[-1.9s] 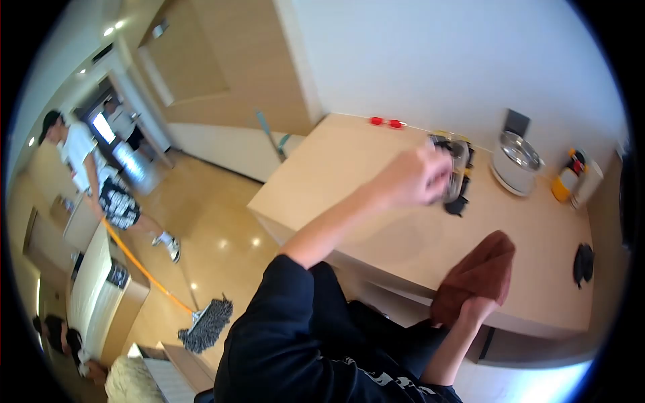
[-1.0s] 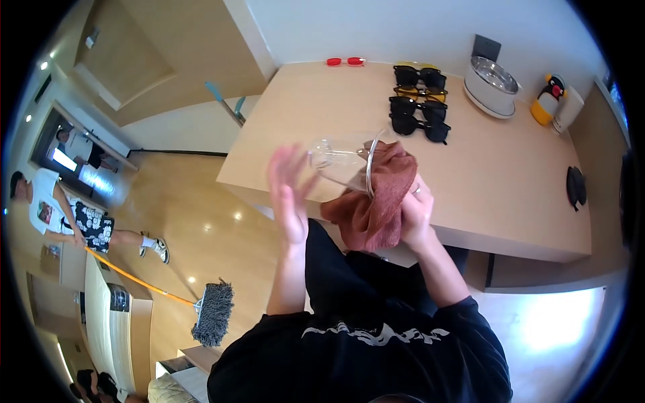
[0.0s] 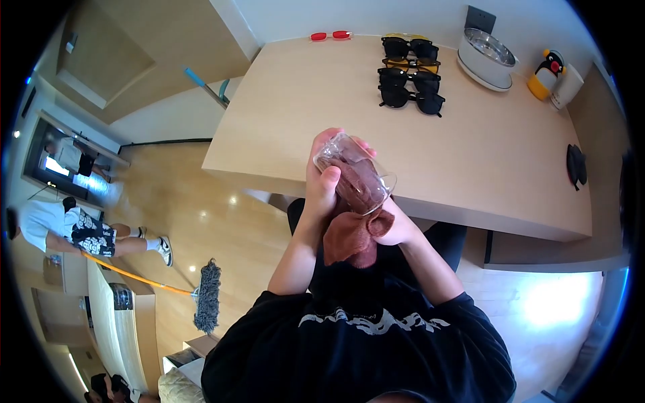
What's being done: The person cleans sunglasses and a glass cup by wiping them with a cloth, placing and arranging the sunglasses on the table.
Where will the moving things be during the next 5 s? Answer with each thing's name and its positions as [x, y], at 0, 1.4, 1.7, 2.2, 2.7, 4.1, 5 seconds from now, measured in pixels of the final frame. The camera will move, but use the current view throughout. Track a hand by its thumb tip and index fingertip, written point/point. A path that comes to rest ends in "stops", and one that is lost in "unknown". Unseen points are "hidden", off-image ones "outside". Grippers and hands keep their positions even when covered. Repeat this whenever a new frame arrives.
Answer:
clear glass cup: [354, 173] [359, 185] [367, 188] [379, 175] [370, 185] [363, 192] [373, 186]
reddish-brown cloth: [355, 222] [360, 217] [364, 232] [374, 207] [367, 228] [376, 242] [373, 226]
left hand: [336, 169]/[344, 128] [334, 173]/[350, 136] [348, 185]/[355, 144] [358, 174]/[355, 133] [366, 187]/[360, 142] [362, 205]/[356, 149] [367, 185]/[371, 152]
right hand: [352, 231]/[343, 177] [350, 238]/[342, 188] [364, 249]/[358, 193] [365, 219]/[367, 170] [364, 239]/[360, 190] [380, 230]/[361, 206] [371, 226]/[367, 199]

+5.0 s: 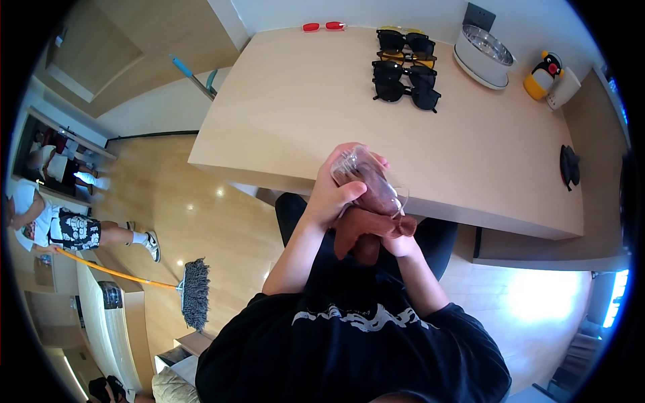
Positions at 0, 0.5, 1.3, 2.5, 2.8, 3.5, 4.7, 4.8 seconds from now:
clear glass cup: [369, 182] [386, 176] [377, 184] [385, 187] [381, 190] [381, 185] [386, 181] [381, 185]
reddish-brown cloth: [367, 224] [382, 220] [384, 238] [376, 225] [384, 254] [375, 240] [374, 222] [377, 216]
left hand: [364, 182]/[367, 146] [377, 180]/[368, 139] [374, 202]/[379, 137] [387, 190]/[385, 147] [382, 216]/[395, 152] [379, 194]/[379, 142] [377, 193]/[371, 147] [373, 183]/[379, 147]
right hand: [366, 223]/[361, 196] [389, 203]/[382, 181] [414, 223]/[376, 193] [367, 236]/[365, 185] [411, 227]/[381, 195] [387, 232]/[372, 191] [370, 218]/[376, 175] [360, 223]/[361, 182]

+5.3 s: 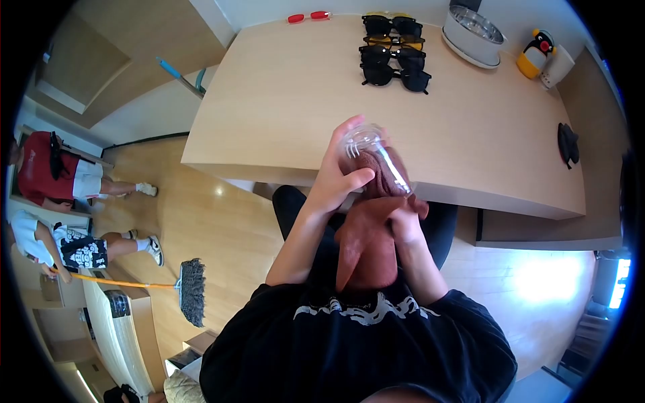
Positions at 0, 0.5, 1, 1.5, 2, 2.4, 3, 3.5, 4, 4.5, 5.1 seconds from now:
clear glass cup: [376, 163] [369, 174] [370, 171] [378, 170] [370, 173] [374, 175] [334, 152] [355, 162] [363, 187] [365, 181] [388, 177]
reddish-brown cloth: [372, 226] [372, 237] [367, 209] [382, 216] [370, 226] [386, 229] [410, 200] [382, 216] [376, 229] [375, 232] [396, 211]
left hand: [376, 176]/[365, 120] [368, 185]/[367, 134] [365, 168]/[369, 136] [372, 175]/[370, 127] [364, 173]/[367, 135] [363, 183]/[376, 137] [294, 132]/[332, 122] [317, 144]/[350, 122] [353, 190]/[359, 141] [354, 187]/[371, 138] [389, 169]/[378, 130]
right hand: [376, 209]/[373, 171] [400, 212]/[365, 176] [358, 225]/[357, 167] [383, 209]/[369, 177] [366, 224]/[362, 172] [404, 201]/[375, 177] [414, 235]/[417, 204] [344, 228]/[357, 178] [350, 244]/[338, 192] [396, 229]/[371, 179] [373, 214]/[376, 176]

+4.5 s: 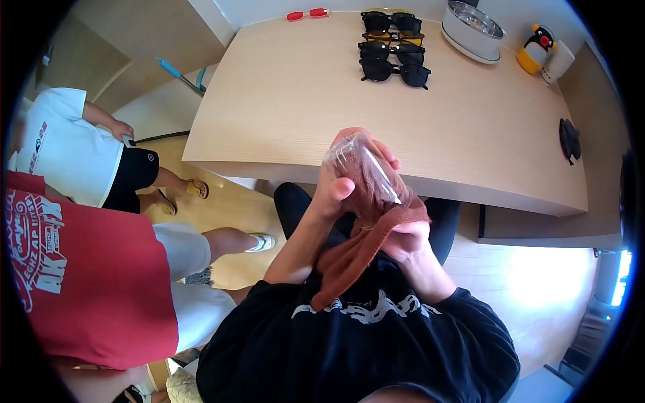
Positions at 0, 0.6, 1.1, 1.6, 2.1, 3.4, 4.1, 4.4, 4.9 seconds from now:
clear glass cup: [363, 176] [386, 172] [386, 175] [380, 175] [379, 180] [347, 197] [340, 141] [363, 157] [349, 162]
reddish-brown cloth: [374, 228] [395, 207] [387, 226] [397, 211] [392, 213] [368, 242] [390, 204] [434, 179] [380, 168]
left hand: [351, 182]/[369, 134] [386, 164]/[376, 126] [377, 202]/[380, 130] [374, 177]/[374, 131] [371, 171]/[377, 134] [326, 229]/[357, 178] [289, 127]/[327, 108] [319, 120]/[360, 114] [336, 149]/[344, 97]
right hand: [395, 224]/[369, 175] [372, 210]/[374, 172] [389, 226]/[382, 176] [362, 230]/[364, 177] [359, 209]/[360, 180] [391, 216]/[358, 206] [408, 204]/[395, 181] [399, 211]/[397, 178] [361, 189]/[368, 161]

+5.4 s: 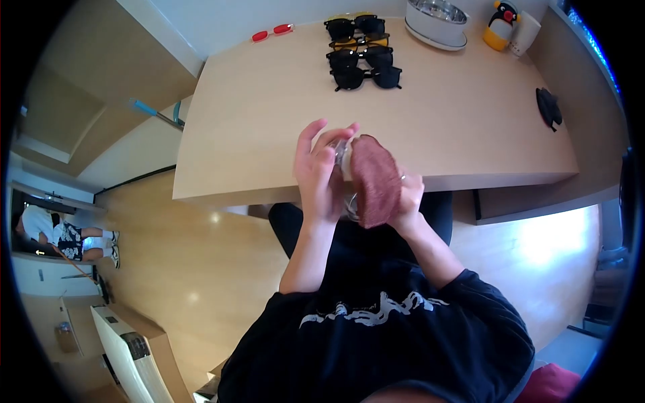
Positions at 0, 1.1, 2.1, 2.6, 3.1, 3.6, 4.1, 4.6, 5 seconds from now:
clear glass cup: [352, 179] [388, 213] [388, 207] [398, 208] [391, 156] [442, 122] [496, 61] [479, 53] [482, 54]
reddish-brown cloth: [374, 181] [385, 228] [397, 229] [393, 256] [430, 171] [423, 164] [477, 87] [472, 87] [475, 99]
left hand: [330, 151]/[322, 122] [359, 215]/[365, 175] [375, 197]/[366, 176] [368, 208]/[379, 181] [331, 138]/[366, 137] [371, 120]/[400, 126] [402, 153]/[408, 145] [406, 158]/[412, 154] [404, 155]/[409, 153]
right hand: [359, 192]/[364, 176] [366, 211]/[357, 194] [376, 201]/[370, 194] [383, 211]/[368, 209] [395, 206]/[413, 130] [421, 156]/[456, 99] [474, 55]/[498, 55] [468, 54]/[481, 44] [480, 64]/[488, 62]

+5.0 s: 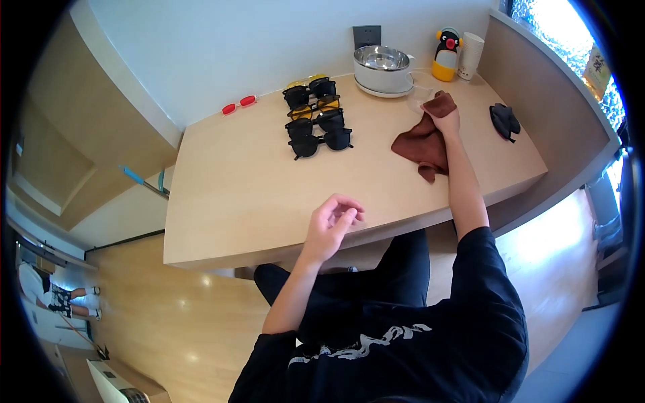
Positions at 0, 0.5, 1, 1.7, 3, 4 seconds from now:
reddish-brown cloth: [425, 139] [443, 168] [425, 191] [384, 205] [361, 229] [363, 216]
black round-lens sunglasses: [321, 143] [322, 135] [327, 156] [356, 186] [343, 207] [330, 250]
left hand: [354, 211]/[359, 208] [322, 141]/[321, 134] [328, 155]/[322, 157] [353, 199]/[355, 185] [335, 240]/[335, 236] [316, 245]/[322, 262]
right hand: [425, 104]/[432, 99] [444, 152]/[446, 148] [444, 203]/[440, 168] [362, 202]/[364, 165] [338, 225]/[336, 211] [353, 218]/[352, 199]

